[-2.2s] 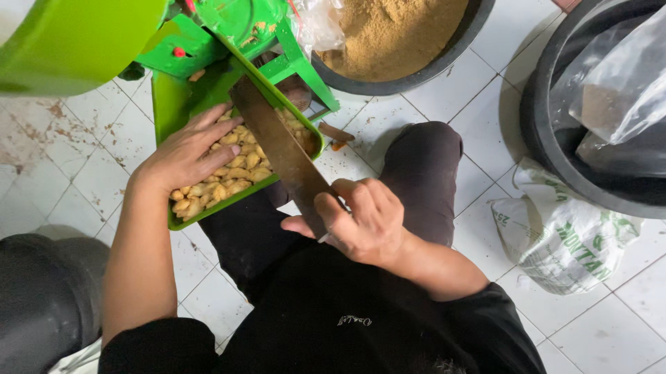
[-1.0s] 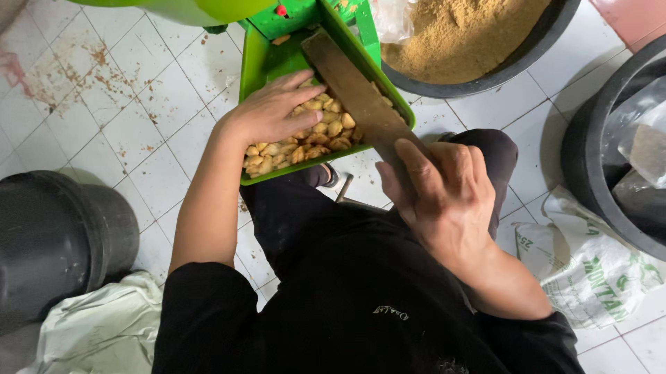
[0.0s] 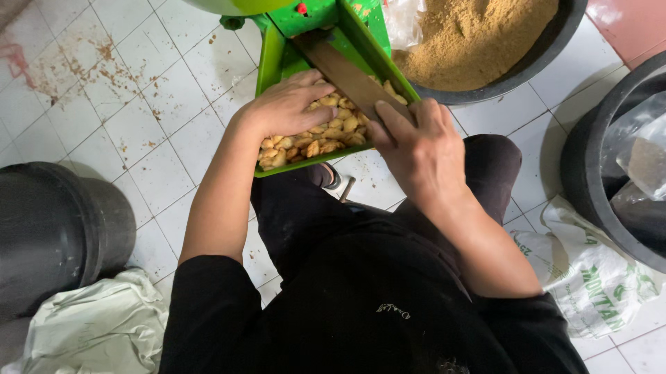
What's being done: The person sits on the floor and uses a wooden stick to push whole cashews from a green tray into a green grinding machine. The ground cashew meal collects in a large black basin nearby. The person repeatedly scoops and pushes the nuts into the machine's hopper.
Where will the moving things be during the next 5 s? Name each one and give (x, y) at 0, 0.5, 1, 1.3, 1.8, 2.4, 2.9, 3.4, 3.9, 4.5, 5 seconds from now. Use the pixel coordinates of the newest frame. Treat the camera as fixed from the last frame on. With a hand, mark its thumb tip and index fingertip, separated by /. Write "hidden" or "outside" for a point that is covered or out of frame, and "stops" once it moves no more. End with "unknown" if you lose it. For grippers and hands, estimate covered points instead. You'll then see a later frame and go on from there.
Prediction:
flat wooden stick: (359, 87) (362, 78) (361, 91) (357, 87) (383, 91) (361, 78) (414, 112) (371, 87) (362, 83) (382, 92) (374, 89)
right hand: (375, 127)/(383, 102) (376, 120)/(384, 94) (382, 134)/(389, 111) (370, 126)/(377, 101) (398, 136)/(406, 112) (373, 122)/(381, 98) (450, 173)/(467, 153) (394, 128)/(402, 109) (377, 126)/(383, 100) (405, 143)/(413, 121) (399, 135)/(408, 114)

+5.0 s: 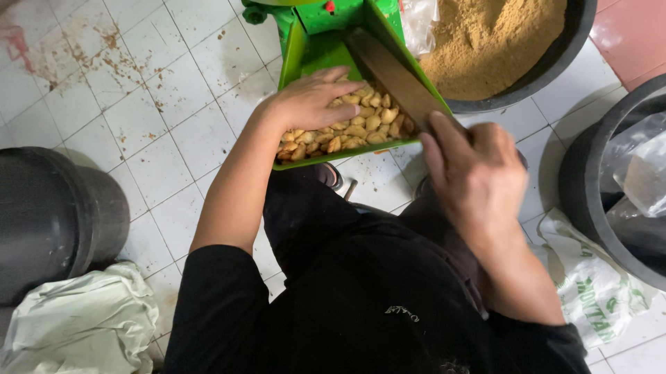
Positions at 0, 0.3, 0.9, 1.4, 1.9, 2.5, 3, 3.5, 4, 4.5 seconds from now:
flat wooden stick: (406, 89) (459, 121) (459, 116) (408, 96) (388, 86) (382, 92) (379, 79) (411, 107) (398, 97) (393, 86)
right hand: (427, 137)/(439, 117) (513, 187)/(531, 162) (510, 168)/(522, 144) (436, 144)/(447, 129) (407, 136)/(413, 113) (409, 139)/(414, 119) (392, 116)/(397, 94) (431, 159)/(444, 136) (418, 142)/(432, 123) (415, 131)/(426, 115)

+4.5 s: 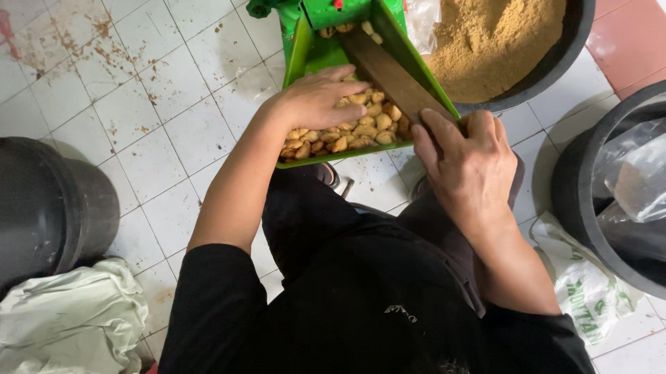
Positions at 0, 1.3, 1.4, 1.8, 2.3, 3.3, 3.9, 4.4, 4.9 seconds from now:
flat wooden stick: (400, 87) (411, 101) (413, 104) (416, 110) (542, 96) (510, 93) (503, 103) (502, 116) (494, 102)
left hand: (363, 111)/(363, 83) (360, 112)/(359, 85) (361, 111)/(359, 86) (359, 113)/(358, 86) (360, 115)/(358, 88) (362, 119)/(373, 92) (333, 139)/(349, 118) unknown
right hand: (420, 132)/(432, 117) (421, 141)/(433, 119) (420, 139)/(434, 120) (433, 158)/(446, 138) (630, 201)/(621, 193) (523, 118)/(500, 114) (514, 130)/(487, 135) (510, 137)/(485, 140) (508, 131)/(482, 134)

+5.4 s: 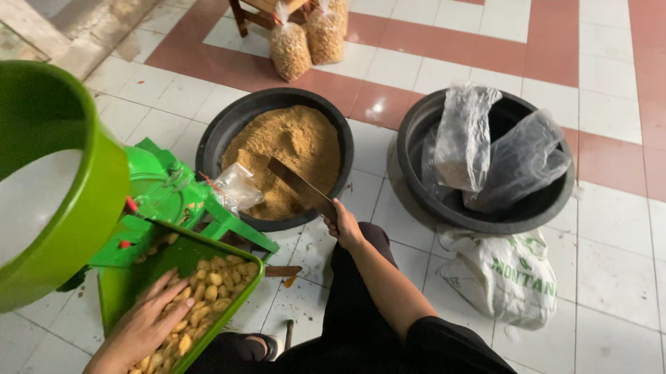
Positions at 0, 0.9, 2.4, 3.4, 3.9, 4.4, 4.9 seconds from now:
left hand: (184, 311)/(187, 287) (187, 294)/(184, 271) (191, 287)/(187, 265) (192, 285)/(188, 263) stops
right hand: (335, 200)/(326, 211) (332, 194)/(324, 205) (332, 192)/(321, 202) (332, 190)/(322, 205) (333, 190)/(322, 200) (330, 191)/(320, 199) (331, 194)/(321, 193)

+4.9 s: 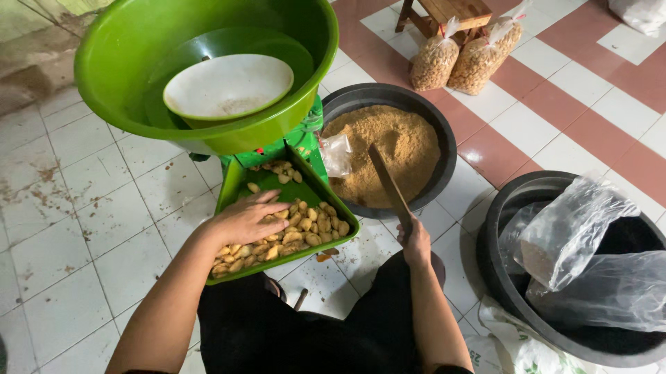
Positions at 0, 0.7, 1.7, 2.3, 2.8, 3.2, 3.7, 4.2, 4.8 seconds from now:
flat wooden stick: (390, 187) (390, 190) (387, 190) (386, 191) (385, 190) (383, 191) (392, 159) (325, 199) (273, 194)
right hand: (415, 217)/(405, 211) (418, 210)/(401, 213) (417, 209)/(402, 214) (417, 210)/(401, 217) (415, 209)/(400, 214) (414, 210)/(400, 215) (458, 209)/(441, 203) (366, 224)/(367, 209) (313, 221)/(308, 205)

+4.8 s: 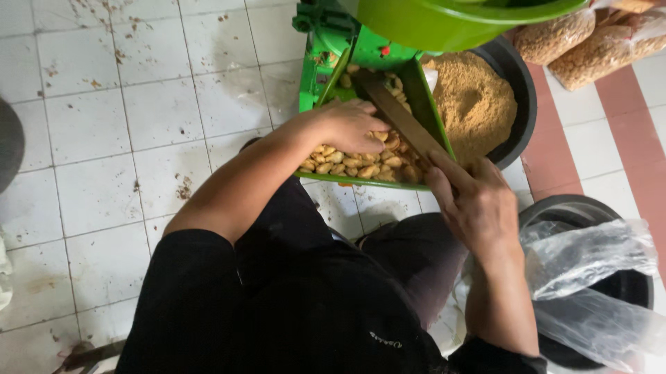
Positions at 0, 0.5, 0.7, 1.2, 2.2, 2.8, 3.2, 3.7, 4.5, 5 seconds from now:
flat wooden stick: (406, 125) (439, 133) (441, 138) (417, 125) (412, 129) (421, 121) (413, 120) (447, 123) (432, 127) (423, 129)
right hand: (437, 173)/(439, 153) (473, 181)/(476, 165) (465, 176)/(470, 159) (441, 166)/(445, 149) (438, 175)/(444, 159) (436, 159)/(441, 144) (428, 157)/(434, 142) (471, 168)/(481, 151) (444, 174)/(450, 156) (448, 176)/(453, 156)

